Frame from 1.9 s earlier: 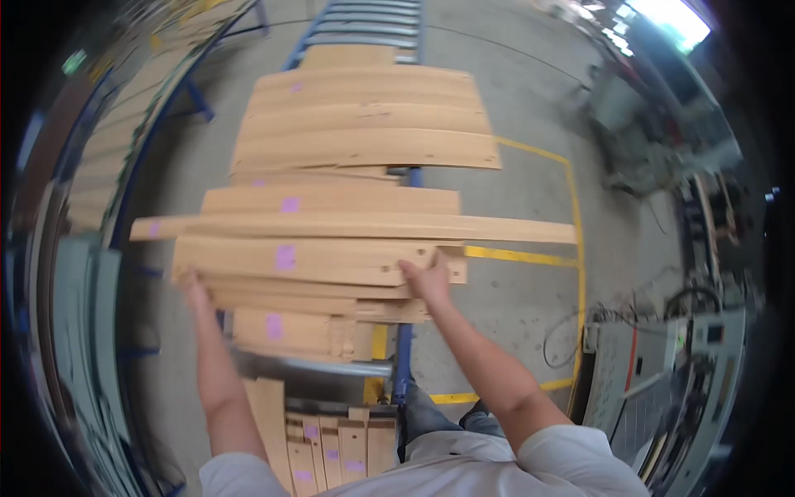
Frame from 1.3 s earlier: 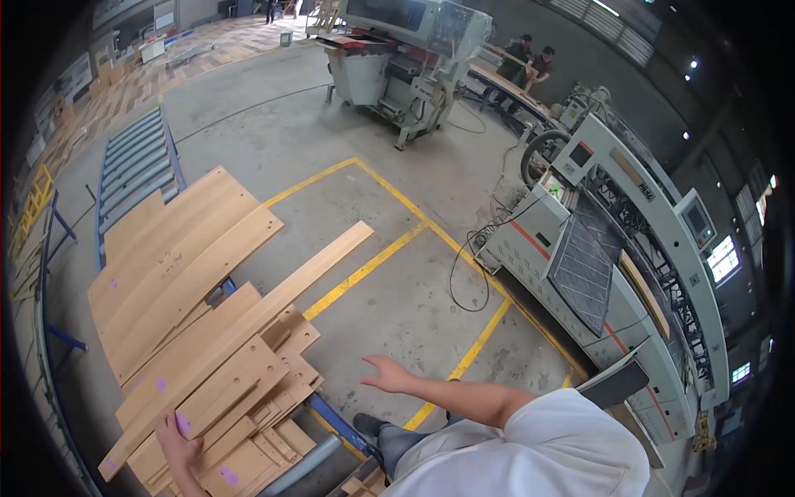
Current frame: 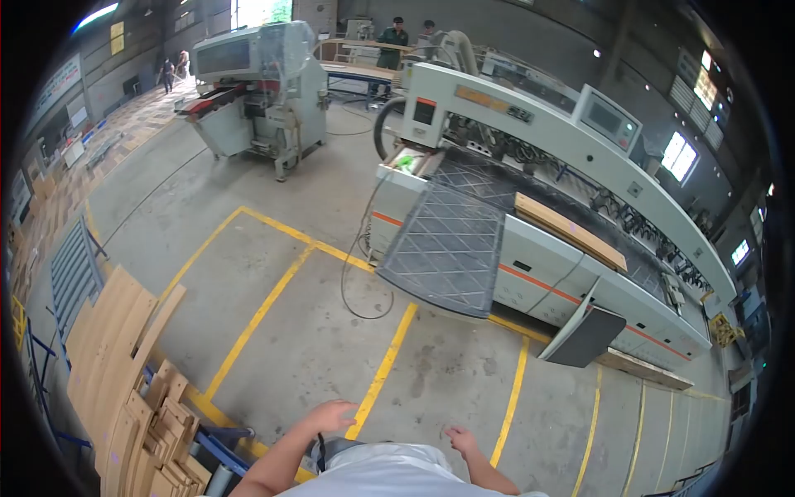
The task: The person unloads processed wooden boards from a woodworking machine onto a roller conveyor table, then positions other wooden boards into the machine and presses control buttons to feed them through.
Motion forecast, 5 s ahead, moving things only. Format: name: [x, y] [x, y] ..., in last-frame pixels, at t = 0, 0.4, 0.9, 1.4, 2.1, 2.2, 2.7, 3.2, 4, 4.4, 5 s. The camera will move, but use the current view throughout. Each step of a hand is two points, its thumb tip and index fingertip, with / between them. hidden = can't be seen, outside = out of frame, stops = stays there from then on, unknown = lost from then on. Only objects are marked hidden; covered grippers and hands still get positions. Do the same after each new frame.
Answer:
wooden board with drilled holes and pink label: [574, 230] [574, 230] [574, 230] [574, 230] [578, 226] [578, 225] [542, 227] [482, 221] [446, 182] stops
left hand: [351, 423]/[353, 408] [332, 446]/[343, 442] [503, 289]/[501, 294] [534, 214]/[523, 208] [527, 198]/[512, 205] [522, 203]/[508, 212] [482, 275]/[479, 283] [449, 303]/[446, 311] [417, 230]/[411, 238] [427, 231]/[411, 232] [441, 215]/[424, 211]
right hand: [443, 430]/[446, 430] [513, 417]/[507, 419] [562, 342]/[557, 345] [604, 265]/[597, 270] [611, 248]/[608, 250] [613, 243]/[609, 244] [567, 210]/[563, 210] [494, 197]/[492, 195] [460, 165]/[461, 163] stops

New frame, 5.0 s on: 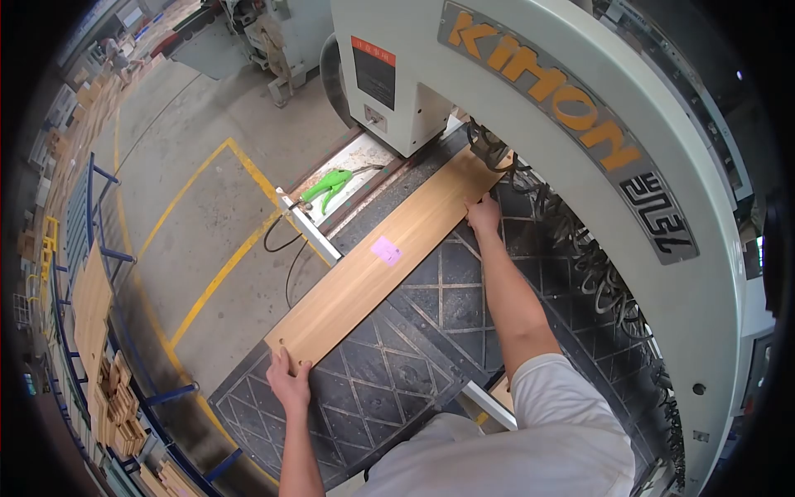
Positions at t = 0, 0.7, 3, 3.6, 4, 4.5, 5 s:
wooden board with drilled holes and pink label: [388, 252] [393, 263] [380, 271] stops
right hand: [465, 198]/[476, 197] [551, 396]/[563, 380] unknown

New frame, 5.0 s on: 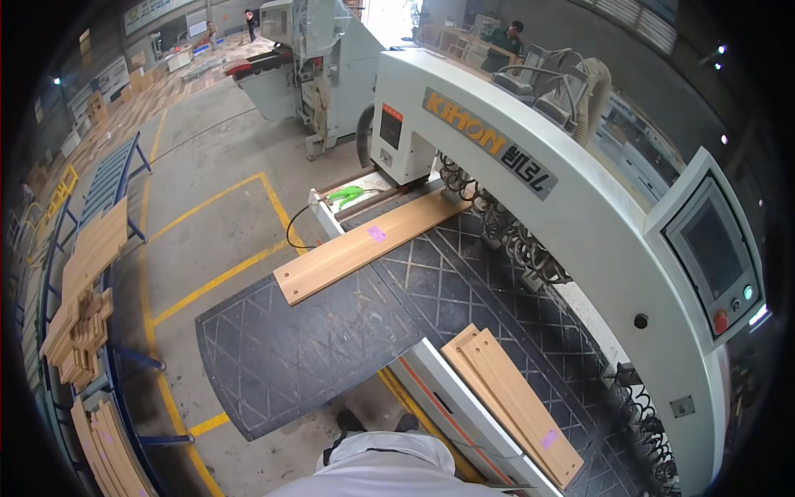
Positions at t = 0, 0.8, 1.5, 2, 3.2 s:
left hand: [298, 476]/[298, 479] [282, 462]/[282, 465] [308, 373]/[300, 354] stops
right hand: [463, 462]/[463, 463] [453, 474]/[454, 474] [443, 425]/[446, 416] [492, 361]/[493, 350] [592, 195]/[606, 186]

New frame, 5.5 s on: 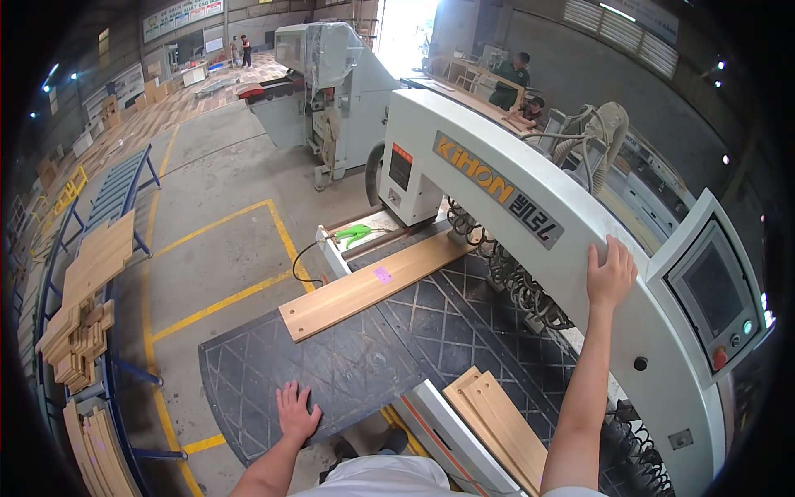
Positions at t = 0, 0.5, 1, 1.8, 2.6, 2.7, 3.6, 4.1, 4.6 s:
wooden board with drilled holes and pink label: [378, 280] [378, 280] [378, 280] [378, 280] [377, 279] [380, 281] [237, 295] [287, 368] [356, 320]
left hand: [317, 408]/[308, 390] [316, 408]/[308, 390] [317, 408]/[308, 390] [317, 407]/[308, 390] [323, 333]/[307, 297] [326, 336]/[313, 298] [289, 467]/[240, 438] [134, 427]/[136, 405] [219, 383]/[211, 380]

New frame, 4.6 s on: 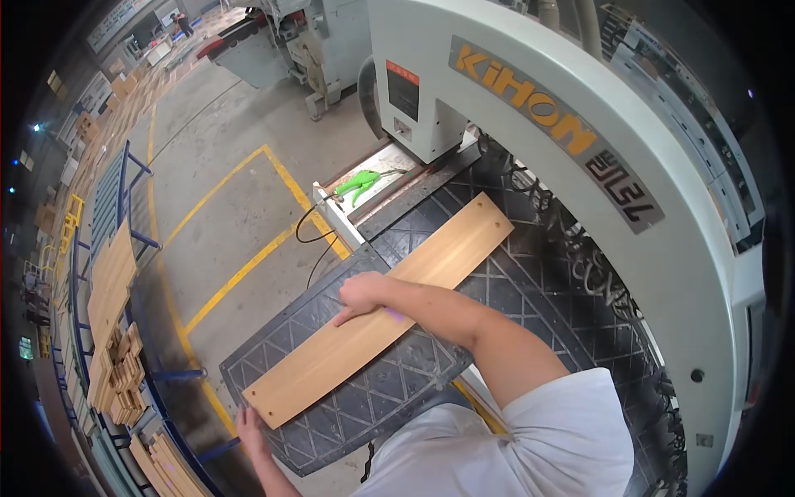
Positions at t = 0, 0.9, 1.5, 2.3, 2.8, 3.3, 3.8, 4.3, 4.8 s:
wooden board with drilled holes and pink label: [379, 313] [394, 255] [409, 242] [412, 239] [399, 245] stops
left hand: [249, 410]/[242, 404] [290, 358]/[277, 349] [314, 333]/[300, 322] [342, 333]/[334, 310] [349, 414]/[342, 396] [340, 414]/[337, 399] stops
right hand: [338, 326]/[358, 307] [412, 274]/[428, 243] [436, 246]/[446, 214] [673, 409]/[684, 409] [709, 431]/[704, 435] [721, 378]/[737, 372] [726, 351]/[738, 350] [727, 362]/[735, 367] [727, 357]/[738, 358]

